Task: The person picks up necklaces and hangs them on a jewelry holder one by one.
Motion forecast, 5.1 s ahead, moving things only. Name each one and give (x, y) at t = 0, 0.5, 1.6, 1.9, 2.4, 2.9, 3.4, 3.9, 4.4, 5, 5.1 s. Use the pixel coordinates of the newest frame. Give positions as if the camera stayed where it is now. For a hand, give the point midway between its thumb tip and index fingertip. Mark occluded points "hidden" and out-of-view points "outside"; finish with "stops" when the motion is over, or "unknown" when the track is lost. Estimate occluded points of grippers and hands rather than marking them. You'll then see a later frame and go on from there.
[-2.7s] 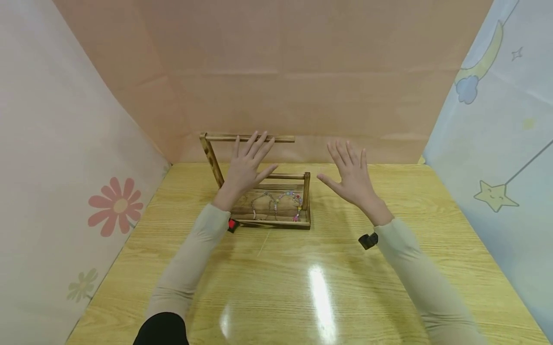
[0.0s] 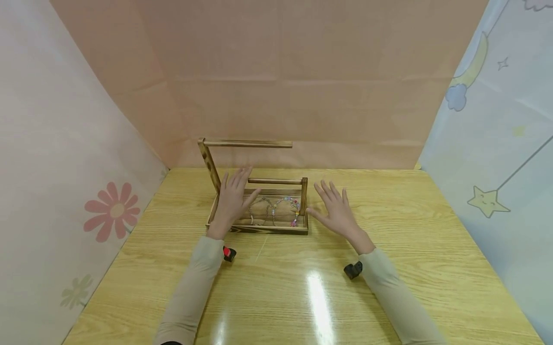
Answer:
left hand: (259, 179) (258, 181) (263, 191) (266, 192) (271, 194) (276, 199) (277, 203) (276, 205) stops
right hand: (316, 198) (314, 203) (310, 210) unknown

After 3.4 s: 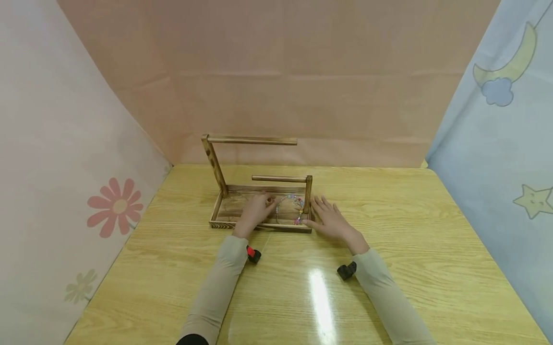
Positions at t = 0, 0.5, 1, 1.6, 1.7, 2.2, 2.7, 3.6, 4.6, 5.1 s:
left hand: (281, 201) (280, 203) (280, 203) (280, 207) (280, 207) (281, 210) (281, 213) (281, 216) (282, 211) (282, 208)

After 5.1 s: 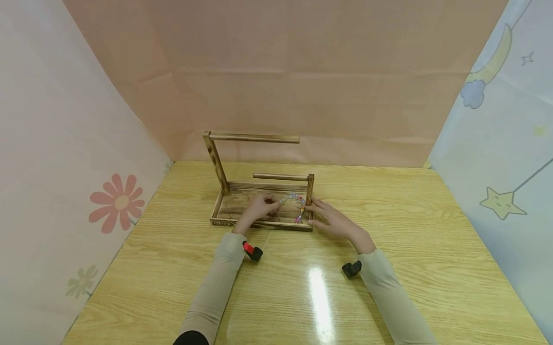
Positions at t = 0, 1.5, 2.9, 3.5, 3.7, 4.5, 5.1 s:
colorful beaded necklace: (292, 205) (292, 206) (290, 205) (289, 204) (289, 203) (286, 198) (283, 192)
left hand: (284, 207) (289, 198) (286, 192) (289, 187) (289, 186) (287, 179) (283, 171)

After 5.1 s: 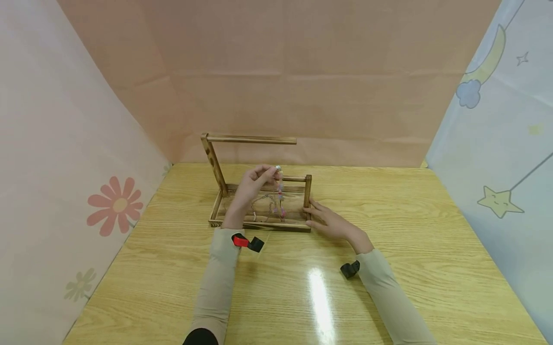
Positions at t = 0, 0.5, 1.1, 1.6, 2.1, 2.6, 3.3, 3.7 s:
colorful beaded necklace: (281, 193) (278, 189) (271, 185) (265, 181) (260, 178) (252, 174) (246, 167) (247, 165)
left hand: (280, 171) (276, 168) (270, 164) (264, 160) (257, 157) (249, 153) (244, 146) (244, 143)

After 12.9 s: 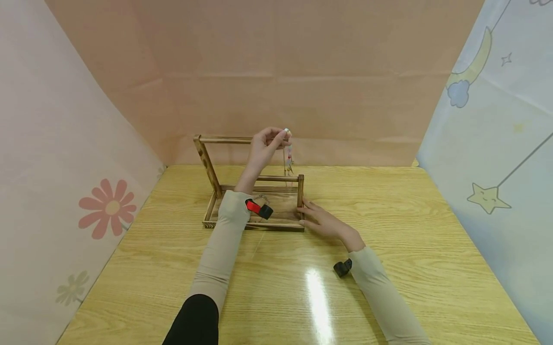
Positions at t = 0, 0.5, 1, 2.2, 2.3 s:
colorful beaded necklace: (288, 157) (281, 155) (280, 156) (274, 159) (273, 159)
left hand: (290, 132) (287, 130) (283, 130) (275, 133) (274, 133)

